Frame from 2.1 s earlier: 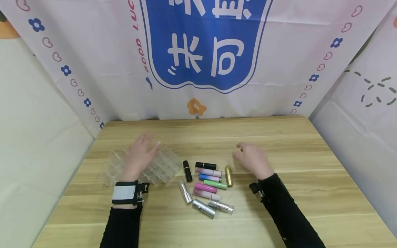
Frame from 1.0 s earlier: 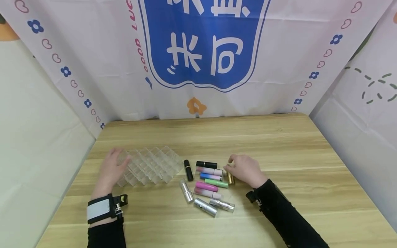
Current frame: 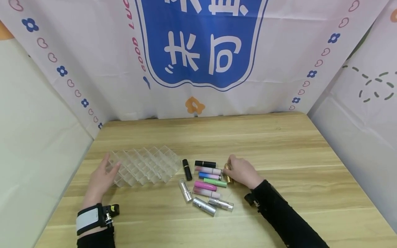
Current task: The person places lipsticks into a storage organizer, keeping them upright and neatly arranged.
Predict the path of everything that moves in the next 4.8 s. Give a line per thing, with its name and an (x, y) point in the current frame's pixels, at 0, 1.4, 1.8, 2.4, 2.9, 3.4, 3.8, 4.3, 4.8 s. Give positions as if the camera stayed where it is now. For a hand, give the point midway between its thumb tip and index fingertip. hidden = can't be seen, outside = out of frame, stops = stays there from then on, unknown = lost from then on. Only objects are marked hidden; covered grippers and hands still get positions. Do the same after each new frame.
gold lipstick: (228, 176) (229, 170) (228, 165) (222, 155) (207, 153) (198, 152) (190, 151) (182, 152) (180, 153)
right hand: (220, 168) (221, 165) (221, 161) (213, 153) (198, 151) (189, 152) (183, 150) (175, 150) (173, 152)

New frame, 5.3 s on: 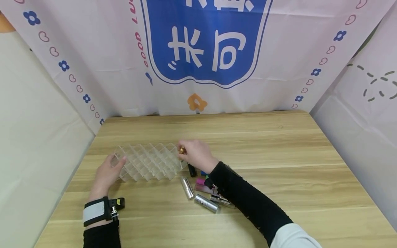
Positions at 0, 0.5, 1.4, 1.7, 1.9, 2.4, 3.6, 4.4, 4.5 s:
right hand: (173, 154) (172, 157) (172, 157) (172, 157) (172, 156) (173, 156) (195, 158) (208, 165) (210, 167)

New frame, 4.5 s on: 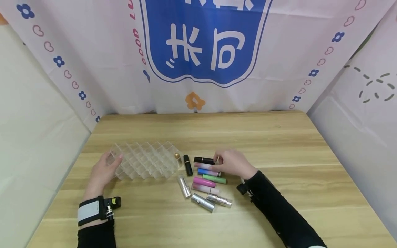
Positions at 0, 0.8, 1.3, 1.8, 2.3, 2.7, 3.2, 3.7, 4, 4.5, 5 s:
pink and white lip gloss tube: (206, 166) (207, 166) (207, 165) (207, 162) (204, 158) (199, 153) (195, 151) (186, 151) (181, 152) (174, 152) (173, 154)
black lipstick with gold band: (204, 160) (204, 160) (204, 160) (204, 157) (203, 152) (208, 119) stops
right hand: (207, 167) (210, 170) (210, 167) (208, 161) (202, 154) (197, 149) (188, 147) (180, 146) (174, 147) (167, 147) (166, 150)

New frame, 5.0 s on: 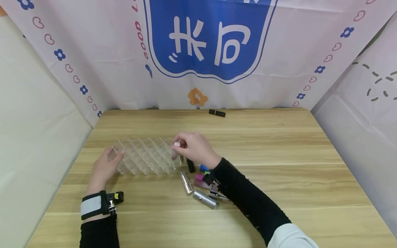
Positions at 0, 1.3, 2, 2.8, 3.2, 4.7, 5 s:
pink and white lip gloss tube: (176, 151) (173, 154) (172, 156) stops
right hand: (168, 147) (165, 154) (164, 156) (164, 153) (175, 141) (203, 113) (206, 112)

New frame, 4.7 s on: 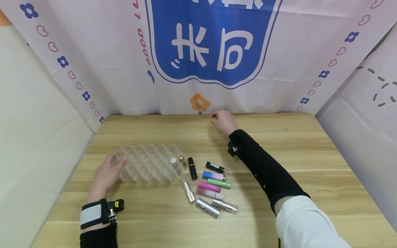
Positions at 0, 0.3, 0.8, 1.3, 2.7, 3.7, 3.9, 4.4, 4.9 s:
black lipstick with gold band: (215, 116) (216, 115) (215, 116) (214, 116) (216, 110) (208, 115) (205, 115) (197, 121) (190, 126)
right hand: (205, 118) (209, 117) (211, 115) (211, 115) (212, 112) (201, 110) (197, 110) (190, 117) (184, 122)

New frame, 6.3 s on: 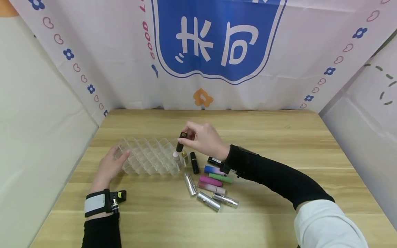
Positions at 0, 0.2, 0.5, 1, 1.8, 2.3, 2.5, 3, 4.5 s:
black lipstick with gold band: (181, 143) (180, 145) (179, 145) (173, 152) (171, 161) (171, 162) stops
right hand: (176, 138) (175, 141) (173, 142) (167, 148) (164, 161) (164, 163) (164, 163) (164, 163) (191, 154)

